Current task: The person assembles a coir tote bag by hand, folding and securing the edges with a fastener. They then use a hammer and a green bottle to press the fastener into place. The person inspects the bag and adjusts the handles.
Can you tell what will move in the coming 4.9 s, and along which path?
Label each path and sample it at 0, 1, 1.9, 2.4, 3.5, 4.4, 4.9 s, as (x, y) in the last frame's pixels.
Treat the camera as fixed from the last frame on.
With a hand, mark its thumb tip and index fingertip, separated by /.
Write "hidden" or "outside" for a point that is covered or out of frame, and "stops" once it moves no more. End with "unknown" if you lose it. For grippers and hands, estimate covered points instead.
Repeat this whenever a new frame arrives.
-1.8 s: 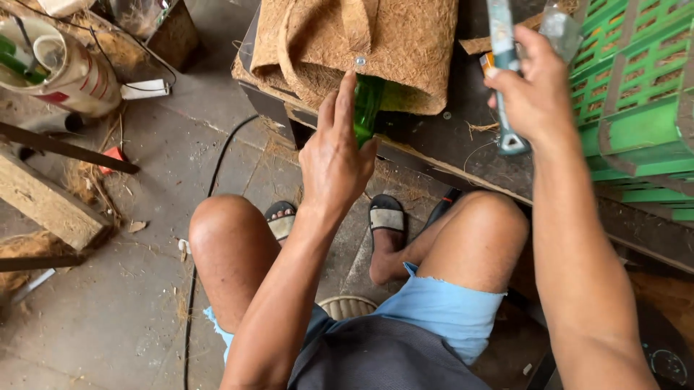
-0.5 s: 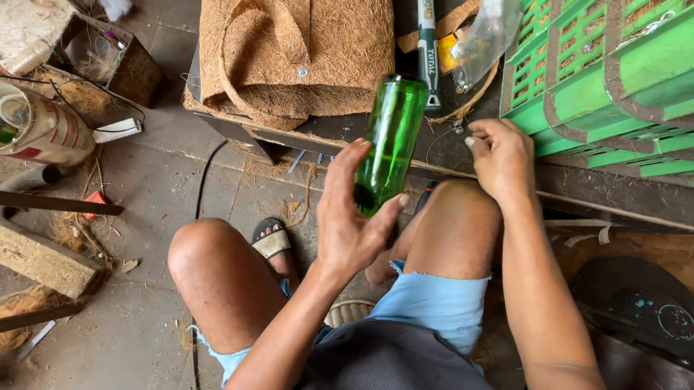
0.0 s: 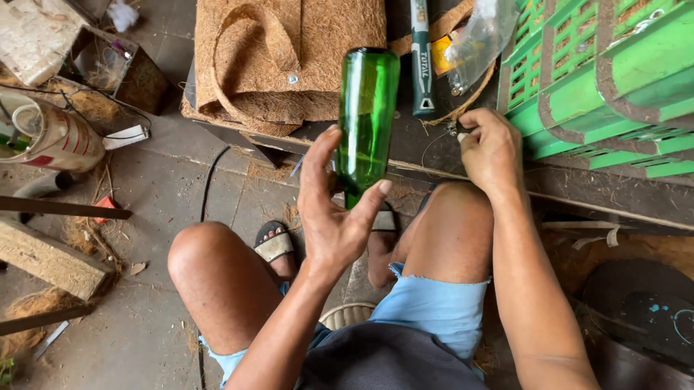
coir tote bag: (291, 52) (291, 52) (291, 52) (291, 52) (291, 52) outside outside
green glass bottle: (365, 125) (262, 91) hidden (502, 82) (382, 325) stops
left hand: (383, 184)/(333, 131) (301, 144)/(221, 95) (433, 119)/(399, 61) (477, 116)/(491, 66) (276, 149)/(239, 140) (221, 130)/(230, 124) outside
right hand: (464, 134)/(462, 123) (462, 96)/(452, 84) (474, 104)/(477, 99) (482, 166)/(485, 158) (381, 166)/(380, 162) (322, 27)/(328, 33) outside

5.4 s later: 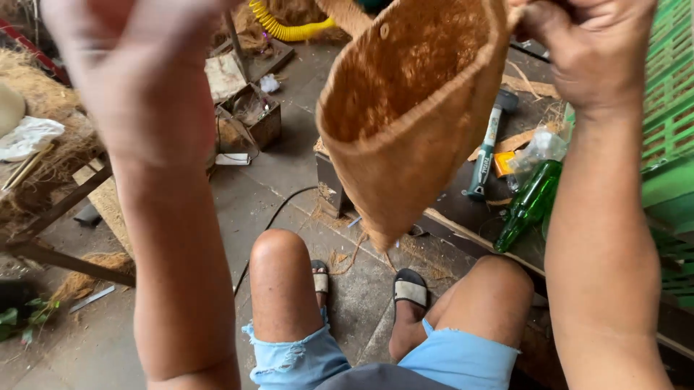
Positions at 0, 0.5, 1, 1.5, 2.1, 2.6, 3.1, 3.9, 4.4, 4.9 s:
coir tote bag: (410, 119) (466, 250) (432, 274) (416, 239) (386, 235) (428, 272) (430, 275) (339, 271) (352, 259) (344, 261)
small metal fastener: hidden hidden hidden hidden hidden (448, 234) (413, 251) (366, 274) (355, 274) hidden
left hand: outside (398, 193)/(408, 92) (359, 231)/(389, 195) (342, 211)/(327, 209) (343, 217)/(323, 215) (385, 241)/(356, 241) (380, 236)/(360, 245) (341, 210)/(339, 209) (331, 297)/(341, 255) (299, 273)/(334, 242)
right hand: (518, 2)/outside (457, 157)/(455, 154) (417, 186)/(404, 180) (483, 175)/(473, 176) (434, 223)/(432, 212) (448, 240)/(437, 229) (433, 242)/(428, 235) (364, 277)/(369, 268) (355, 274)/(359, 269) (372, 241)/(376, 240)

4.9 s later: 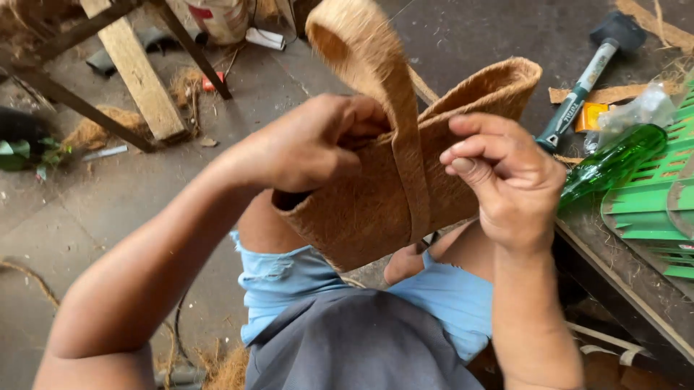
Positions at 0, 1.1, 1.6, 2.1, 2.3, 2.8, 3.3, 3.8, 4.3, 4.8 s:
coir tote bag: (401, 173) (487, 75) (499, 61) (472, 92) (470, 89) (484, 81) (486, 92) (504, 107) (478, 125) (469, 118)
left hand: (355, 170)/(406, 145) (388, 17)/(389, 13) (404, 23)/(428, 4) (433, 30)/(455, 13) (434, 39)/(444, 25) (420, 63)/(399, 48) (413, 50)/(415, 51) (411, 62)/(408, 74) (444, 76)/(431, 78) (444, 82)/(428, 80)
right hand: (452, 156)/(457, 156) (437, 155)/(431, 132) (448, 170)/(433, 146) (533, 83)/(537, 72) (550, 75)/(546, 68) (456, 153)/(454, 146) (464, 193)/(447, 178) (461, 216)/(450, 196) (524, 151)/(530, 148) (516, 107)/(516, 102)

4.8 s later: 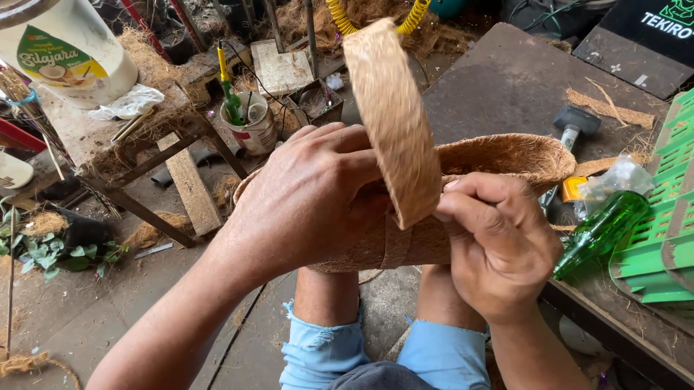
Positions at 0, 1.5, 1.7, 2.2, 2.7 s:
coir tote bag: (412, 211) (419, 193) (413, 189) (406, 193) (415, 203)
left hand: (392, 191)/(381, 190) (399, 181)/(402, 166) (403, 186)/(414, 177) (393, 181)/(402, 179) (392, 187)/(379, 193)
right hand: (444, 202)/(440, 200) (435, 191)/(456, 175) (438, 185)/(437, 171) (445, 180)/(445, 182) (548, 156)/(561, 160)

